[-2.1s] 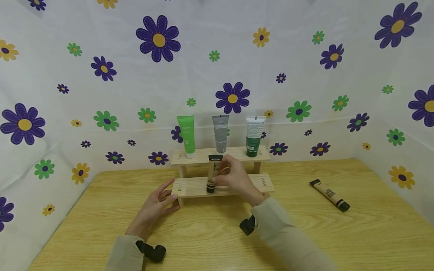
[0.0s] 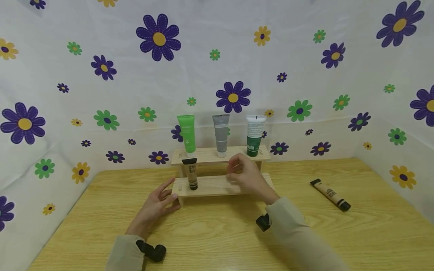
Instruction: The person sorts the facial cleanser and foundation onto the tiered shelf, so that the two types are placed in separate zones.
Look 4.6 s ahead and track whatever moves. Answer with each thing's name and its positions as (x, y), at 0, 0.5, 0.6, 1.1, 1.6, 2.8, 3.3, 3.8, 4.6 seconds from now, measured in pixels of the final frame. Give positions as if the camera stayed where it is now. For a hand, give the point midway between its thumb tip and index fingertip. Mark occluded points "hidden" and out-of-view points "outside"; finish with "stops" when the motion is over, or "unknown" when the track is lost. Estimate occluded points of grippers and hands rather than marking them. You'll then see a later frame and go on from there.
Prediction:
lighter beige foundation tube with black cap: (330, 195) (330, 195) (330, 195) (330, 195) (330, 195) (330, 195) (328, 194) (320, 193) (294, 181)
right hand: (229, 169) (255, 164) (260, 164) (282, 164) (297, 168) (327, 179) (328, 186) (318, 185) (293, 176)

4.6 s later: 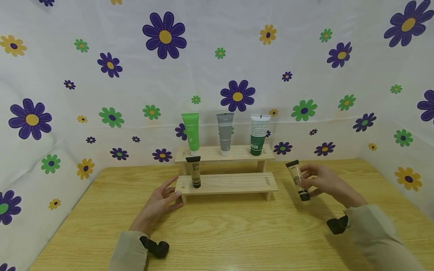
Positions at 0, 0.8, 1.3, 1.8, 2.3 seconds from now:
lighter beige foundation tube with black cap: (298, 181) (285, 173) (275, 170) (262, 169) hidden
right hand: (297, 176) (283, 170) (275, 166) (262, 167) unknown

